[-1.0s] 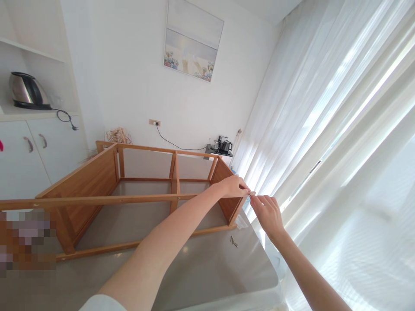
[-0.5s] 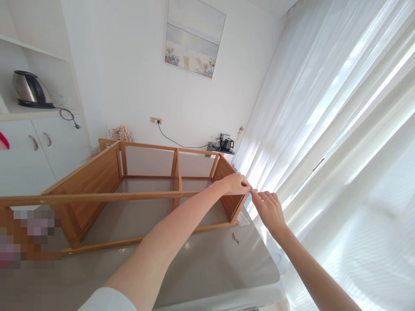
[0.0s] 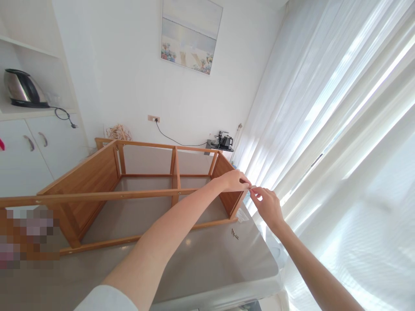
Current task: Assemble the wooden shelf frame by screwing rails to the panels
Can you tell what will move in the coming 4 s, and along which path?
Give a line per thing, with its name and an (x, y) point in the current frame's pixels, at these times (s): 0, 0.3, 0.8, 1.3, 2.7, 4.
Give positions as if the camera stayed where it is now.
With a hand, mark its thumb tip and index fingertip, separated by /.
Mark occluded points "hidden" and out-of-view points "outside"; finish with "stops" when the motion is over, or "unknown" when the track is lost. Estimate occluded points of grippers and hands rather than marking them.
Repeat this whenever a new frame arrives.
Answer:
right hand: (252, 191)/(251, 193) (253, 191)/(252, 194) (255, 192)/(252, 193) (255, 223)/(254, 227) (238, 237)/(237, 234) (239, 231)/(236, 231)

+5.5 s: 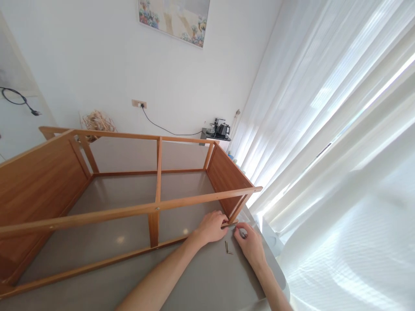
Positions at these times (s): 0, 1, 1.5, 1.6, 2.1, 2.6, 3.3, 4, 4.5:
wooden shelf frame: (133, 200) (140, 195) (139, 198) (139, 198) (136, 198) (135, 200) (128, 202) stops
left hand: (228, 229)/(228, 225) (222, 217)/(231, 217) (222, 218)/(230, 217) (223, 218)/(230, 217) (223, 218)/(231, 217) (225, 221)/(230, 224) (231, 229)/(229, 227) (231, 226)/(229, 229) (231, 228)/(228, 212)

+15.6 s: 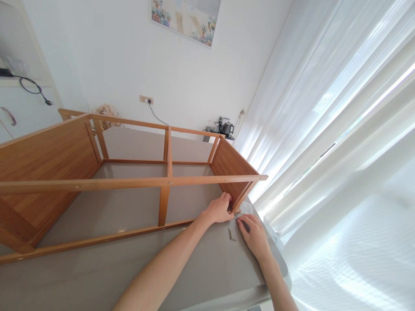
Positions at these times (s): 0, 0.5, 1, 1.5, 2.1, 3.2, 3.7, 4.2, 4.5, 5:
right hand: (241, 220)/(238, 221) (241, 220)/(238, 220) (241, 220)/(237, 220) (241, 221)/(238, 221) (241, 221)/(238, 222) (245, 221)/(242, 220) (246, 219)/(242, 220) (248, 220)/(245, 216) stops

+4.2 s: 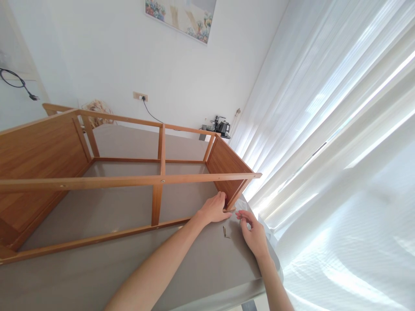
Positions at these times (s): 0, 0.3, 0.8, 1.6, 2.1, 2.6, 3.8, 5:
right hand: (242, 217)/(240, 213) (241, 215)/(241, 215) (240, 216)/(240, 216) (236, 218)/(233, 218) stops

